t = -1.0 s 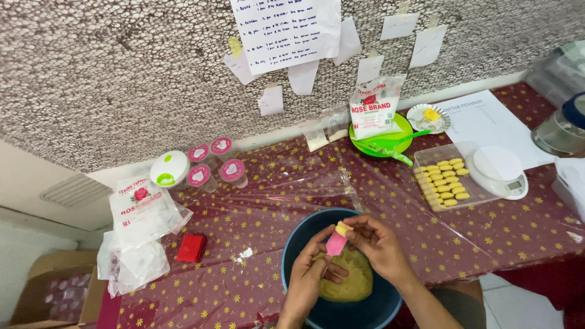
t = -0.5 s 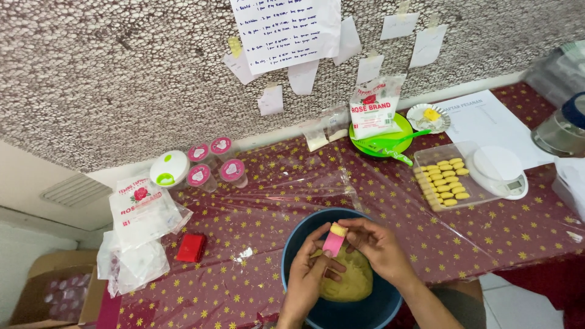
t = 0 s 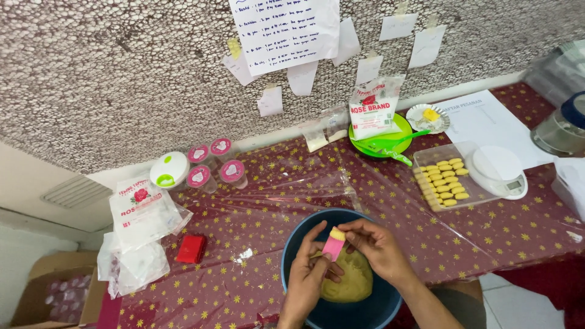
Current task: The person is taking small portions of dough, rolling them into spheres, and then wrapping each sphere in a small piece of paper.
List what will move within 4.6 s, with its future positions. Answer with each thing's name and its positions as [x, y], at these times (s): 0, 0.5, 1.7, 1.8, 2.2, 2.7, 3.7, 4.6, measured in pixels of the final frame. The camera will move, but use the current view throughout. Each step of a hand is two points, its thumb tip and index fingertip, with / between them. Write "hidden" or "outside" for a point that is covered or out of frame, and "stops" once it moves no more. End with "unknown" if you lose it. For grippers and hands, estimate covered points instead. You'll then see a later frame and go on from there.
pink plastic dough mold: [333, 248] [335, 249] [332, 244] [332, 245] [333, 245] [334, 244] [313, 248] [309, 248]
left hand: [329, 254]/[328, 225] [331, 253]/[336, 228] [330, 250]/[326, 223] [330, 250]/[329, 227] [334, 250]/[327, 225] [332, 252]/[336, 235] [331, 248]/[330, 235] [327, 246]/[330, 238]
right hand: [347, 235]/[340, 230] [346, 234]/[340, 232] [345, 236]/[339, 226] [344, 238]/[341, 230] [340, 240]/[339, 223] [345, 237]/[337, 224] [339, 242]/[335, 239] [337, 249]/[333, 241]

